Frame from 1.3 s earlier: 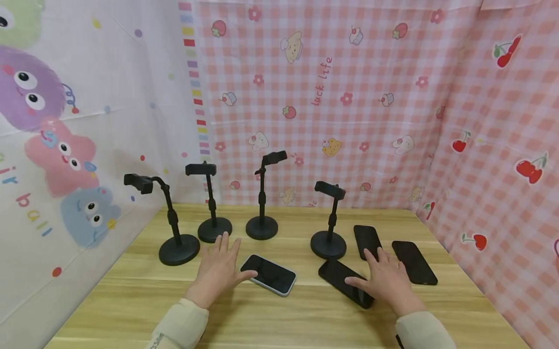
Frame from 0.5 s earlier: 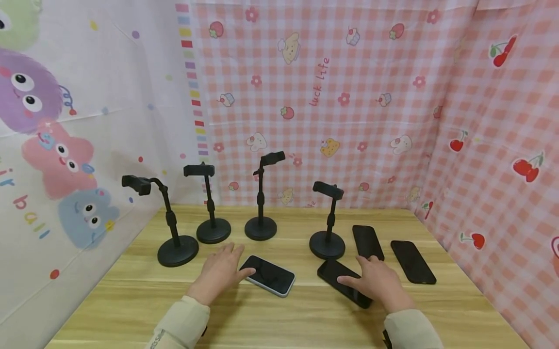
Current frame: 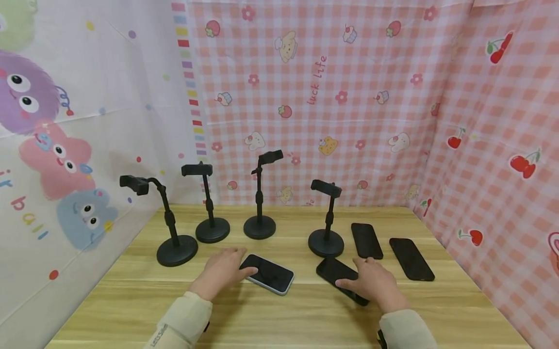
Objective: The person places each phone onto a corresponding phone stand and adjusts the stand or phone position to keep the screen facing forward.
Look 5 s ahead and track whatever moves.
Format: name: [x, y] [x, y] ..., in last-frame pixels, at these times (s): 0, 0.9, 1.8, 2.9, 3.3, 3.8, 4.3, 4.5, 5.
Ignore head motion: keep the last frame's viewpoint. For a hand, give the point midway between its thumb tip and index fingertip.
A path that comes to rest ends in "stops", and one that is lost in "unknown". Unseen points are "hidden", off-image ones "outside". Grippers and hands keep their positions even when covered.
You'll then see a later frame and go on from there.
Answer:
left hand: [251, 257] [256, 257] [258, 251] [260, 234] [258, 224] [262, 217] [259, 206] [258, 200] [260, 192]
right hand: [341, 266] [339, 271] [337, 281] [336, 283] [336, 284] [336, 284] [338, 285] [339, 285] [343, 287]

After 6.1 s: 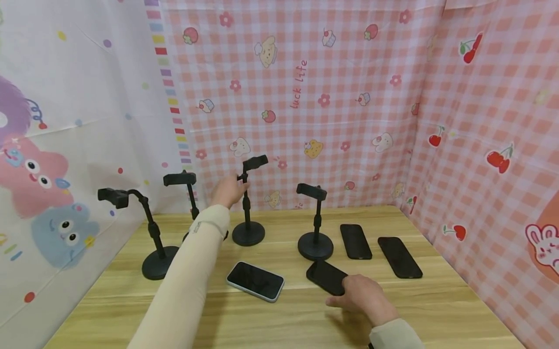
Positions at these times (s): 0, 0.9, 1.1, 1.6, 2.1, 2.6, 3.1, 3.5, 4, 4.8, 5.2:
black phone stand: [246, 203] [246, 204] [246, 203] [247, 206] [250, 211] [252, 217] [257, 222] stops
left hand: [245, 179] [247, 181] [247, 181] [248, 181] [250, 182] [252, 186] [256, 192] [256, 191] [257, 192] [250, 178] [252, 179]
right hand: [332, 291] [334, 291] [333, 291] [331, 291] [328, 290] [323, 290] [319, 292] [317, 291] stops

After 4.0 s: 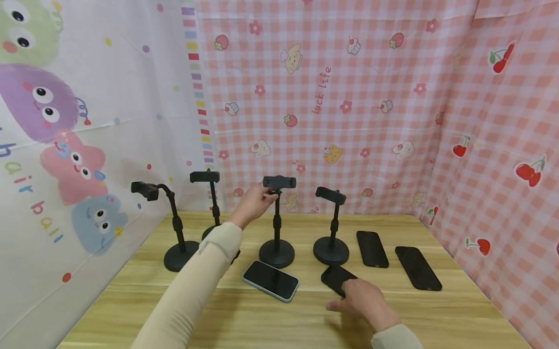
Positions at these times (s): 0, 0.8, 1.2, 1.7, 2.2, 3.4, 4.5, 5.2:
left hand: [277, 193] [272, 179] [274, 180] stops
right hand: [332, 295] [329, 295] [328, 295] [324, 289] [313, 285] [275, 281] [277, 285] [278, 288]

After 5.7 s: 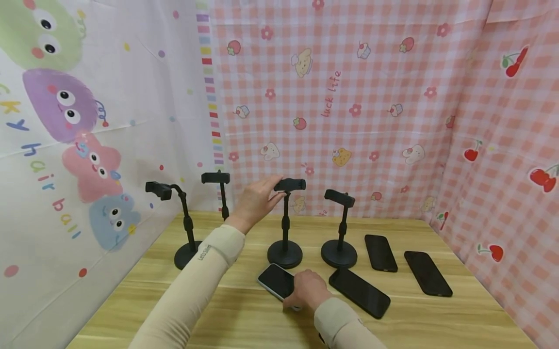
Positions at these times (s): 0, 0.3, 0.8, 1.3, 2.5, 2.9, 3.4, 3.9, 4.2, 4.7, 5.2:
phone with light blue case: [282, 286] [283, 286] [286, 288] [288, 289] [295, 263] [300, 250] [305, 238] [305, 227] [303, 219] [301, 208] [299, 196]
right hand: [289, 291] [290, 292] [293, 293] [295, 295] [302, 274] [305, 261] [307, 248] [305, 237] [301, 230] [300, 218] [294, 209]

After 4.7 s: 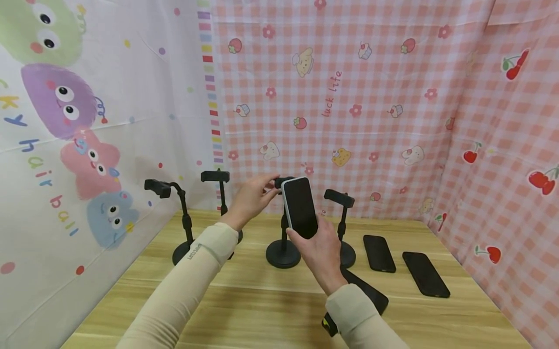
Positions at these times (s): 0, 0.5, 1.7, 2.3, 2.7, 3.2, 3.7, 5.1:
phone with light blue case: [300, 207] [299, 196] [297, 183] [297, 179] [298, 179] [299, 178] [303, 179] [293, 180]
right hand: [299, 218] [294, 209] [289, 199] [288, 197] [289, 195] [293, 195] [298, 194] [298, 183]

